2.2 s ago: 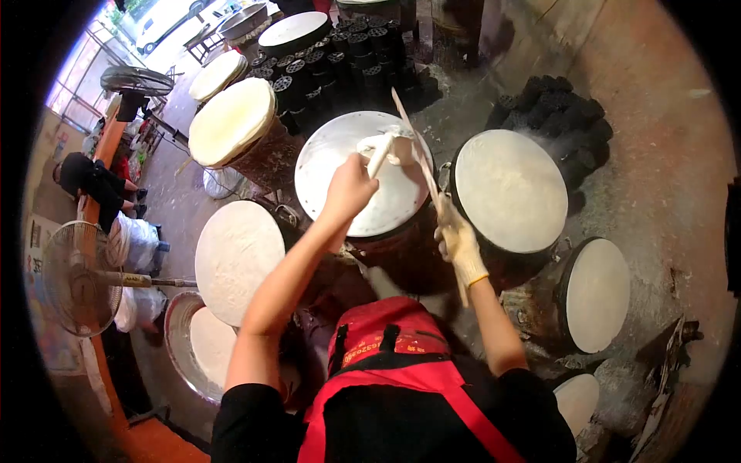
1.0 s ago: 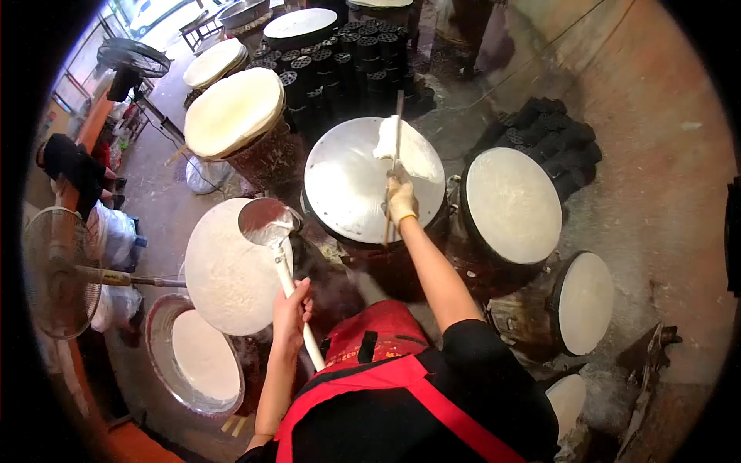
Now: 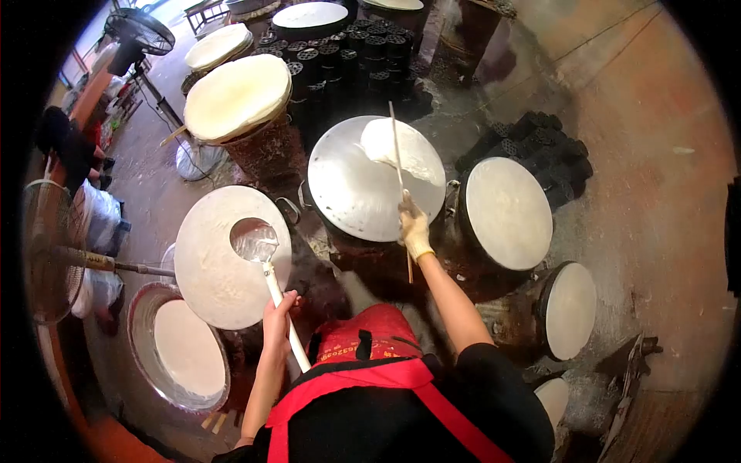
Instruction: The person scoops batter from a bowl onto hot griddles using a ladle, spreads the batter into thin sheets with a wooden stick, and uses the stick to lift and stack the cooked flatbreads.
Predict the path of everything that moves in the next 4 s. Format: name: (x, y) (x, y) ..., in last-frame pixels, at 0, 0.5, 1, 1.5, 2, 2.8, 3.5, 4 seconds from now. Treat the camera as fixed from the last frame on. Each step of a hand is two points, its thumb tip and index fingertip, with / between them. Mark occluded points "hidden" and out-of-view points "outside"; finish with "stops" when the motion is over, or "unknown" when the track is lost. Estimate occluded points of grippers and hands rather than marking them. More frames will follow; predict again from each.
metal ladle with white handle: (272, 281) (311, 294) (332, 314) (340, 330) (333, 298) (238, 354) (250, 361) (270, 351)
long flat wooden stick: (402, 191) (423, 182) (430, 177) (411, 175) (432, 224) (305, 218) (323, 224) (334, 253)
left hand: (292, 293)/(293, 295) (335, 300)/(336, 297) (354, 314)/(352, 308) (362, 332)/(360, 328) (355, 306)/(354, 301) (256, 364)/(250, 352) (268, 370)/(261, 357) (289, 362)/(283, 348)
right hand: (404, 204)/(400, 202) (430, 198)/(426, 200) (440, 188)/(433, 179) (429, 186)/(420, 177) (440, 231)/(432, 225) (309, 233)/(310, 224) (326, 242)/(328, 230) (341, 266)/(333, 261)

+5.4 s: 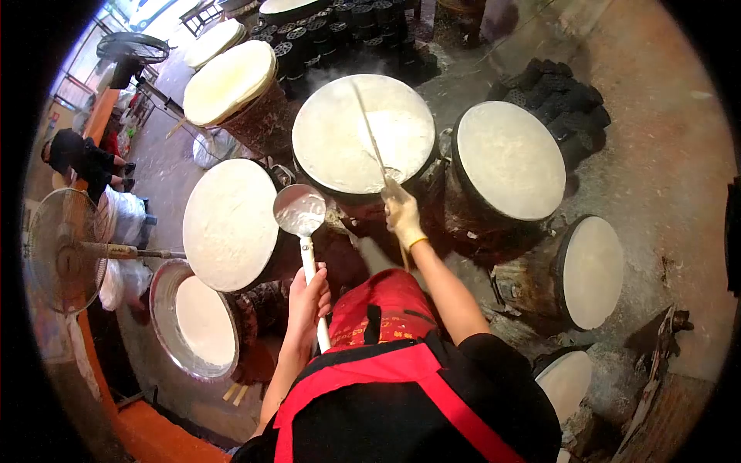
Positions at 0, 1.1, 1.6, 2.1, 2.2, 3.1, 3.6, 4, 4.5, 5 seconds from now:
metal ladle with white handle: (308, 257) (351, 170) (286, 208) (273, 279) (273, 277) (294, 237) (376, 205) (499, 336) (546, 442) (549, 445)
long flat wooden stick: (383, 174) (376, 204) (379, 210) (392, 207) (391, 208) (437, 157) (508, 255) (534, 409) (514, 455) outside
left hand: (325, 270)/(324, 270) (356, 167)/(357, 170) (296, 209)/(295, 216) (282, 282)/(279, 286) (281, 281)/(279, 285) (297, 239)/(305, 239) (376, 214)/(380, 220) (499, 328)/(500, 340) (549, 440)/(543, 444) (548, 447)/(543, 446)
right hand: (388, 195)/(390, 182) (384, 223)/(383, 212) (383, 247)/(390, 231) (388, 241)/(396, 228) (390, 241)/(397, 231) (417, 179)/(422, 179) (483, 311)/(490, 312) (505, 426)/(514, 430) (487, 460)/outside outside

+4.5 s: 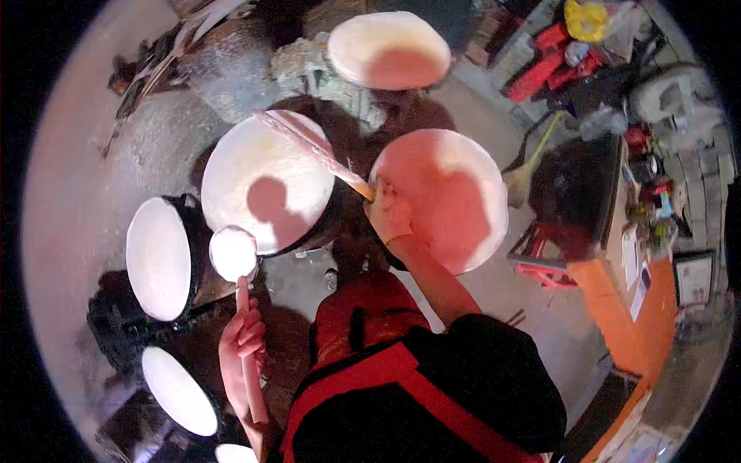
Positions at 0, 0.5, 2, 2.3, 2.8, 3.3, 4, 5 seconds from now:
metal ladle with white handle: (243, 307) (259, 235) (507, 199) (509, 205) (489, 152) (393, 316) (381, 371) (430, 380)
long flat wooden stick: (342, 174) (442, 32) (522, 197) (522, 230) (507, 210) (479, 200) (470, 237) (470, 202)
thin round flatbread: (441, 199) (457, 148) (386, 48) stops
left hand: (237, 315)/(250, 302) (259, 238)/(269, 236) (502, 223)/(498, 205) (510, 217)/(503, 214) (485, 168)/(482, 163) (407, 313)/(409, 316) (388, 359)/(391, 365) (431, 368)/(436, 368)
right hand: (371, 202)/(385, 176) (448, 80)/(444, 80) (556, 245)/(558, 223) (533, 271)/(531, 254) (507, 233)/(506, 219) (474, 217)/(474, 202) (475, 249)/(470, 244) (492, 218)/(483, 211)

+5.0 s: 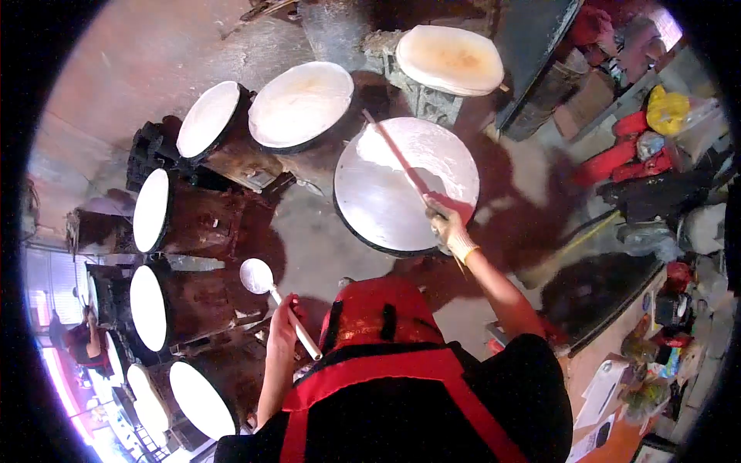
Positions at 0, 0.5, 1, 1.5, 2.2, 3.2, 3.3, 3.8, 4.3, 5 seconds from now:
metal ladle with white handle: (279, 302) (277, 318) (264, 276) (210, 302) (239, 304) (298, 315) (297, 314) (278, 291) (269, 280) (286, 273)
long flat wooden stick: (419, 185) (417, 213) (393, 269) (317, 181) (335, 226) (401, 257) (443, 252) (435, 259) (402, 235) (400, 244)
left hand: (289, 295)/(292, 298) (286, 313)/(289, 320) (269, 282)/(276, 281) (219, 313)/(222, 310) (245, 315)/(252, 315) (310, 320)/(314, 323) (308, 319)/(311, 325) (277, 293)/(287, 298) (267, 283)/(276, 287) (286, 276)/(293, 280)
right hand: (434, 215)/(429, 203) (443, 239)/(437, 236) (419, 329)/(419, 315) (309, 195)/(320, 184) (338, 247)/(343, 237) (421, 287)/(416, 282) (449, 283)/(444, 282) (420, 264)/(428, 253) (396, 255)/(406, 242) (399, 283)/(404, 266)

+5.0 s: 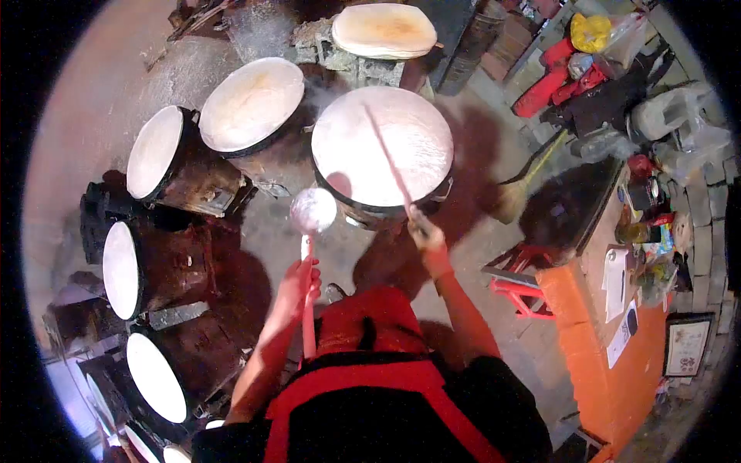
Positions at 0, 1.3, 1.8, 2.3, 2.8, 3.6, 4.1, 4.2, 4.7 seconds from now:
metal ladle with white handle: (307, 257) (280, 301) (258, 309) (257, 316) (256, 315) (252, 312) (239, 295) (235, 282) (237, 292)
long flat wooden stick: (404, 194) (309, 216) (234, 321) (249, 328) (249, 331) (245, 329) (233, 310) (234, 296) (236, 306)
thin round flatbread: (251, 104) (251, 104) (251, 104) (251, 104) (251, 104) (251, 104) (251, 104) (251, 104) (291, 117)
left hand: (309, 259)/(316, 262) (286, 298)/(289, 306) (259, 307)/(266, 308) (257, 314)/(263, 313) (257, 312)/(263, 312) (253, 309)/(259, 309) (241, 293)/(246, 293) (237, 285)/(242, 284) (237, 290)/(243, 285)
right hand: (416, 231)/(415, 214) (348, 252)/(339, 236) (278, 288)/(279, 286) (353, 215)/(355, 212) (361, 208)/(369, 206) (355, 212)/(362, 210) (304, 225)/(301, 217) (280, 204)/(268, 195) (268, 167)/(258, 137)

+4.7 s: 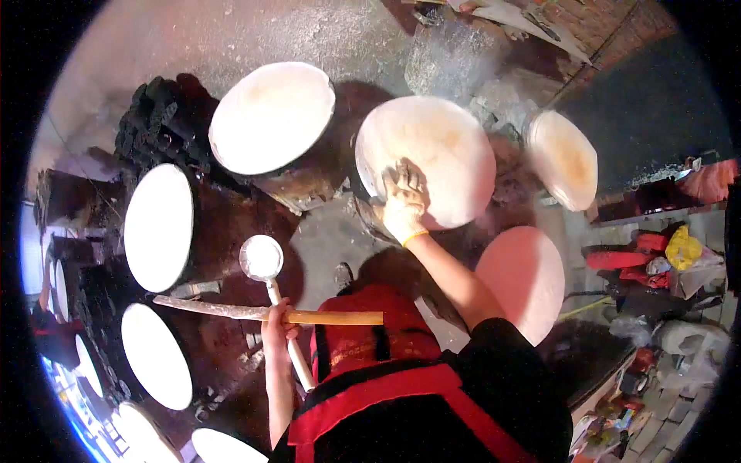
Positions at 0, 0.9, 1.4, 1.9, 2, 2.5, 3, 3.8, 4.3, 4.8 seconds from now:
metal ladle with white handle: (276, 301) (326, 350) (328, 407) (322, 457) outside outside (297, 460) outside outside (220, 366)
long flat wooden stick: (266, 314) (325, 362) (330, 415) (293, 444) (287, 445) outside (283, 454) outside (238, 439) (370, 258)
thin round flatbread: (426, 161) (571, 160) (539, 123) stops
left hand: (277, 301)/(285, 297) (315, 352)/(320, 345) (329, 414)/(338, 409) (314, 458)/(321, 455) (325, 457)/(329, 458) outside (296, 458)/(295, 456) outside outside (229, 369)/(227, 369)
right hand: (380, 200)/(391, 166) (611, 195)/(604, 188) (528, 198)/(525, 191) (306, 437)/(293, 440) (295, 432)/(290, 430) outside (287, 445)/(278, 447) outside (269, 399)/(252, 410) (410, 317)/(403, 298)

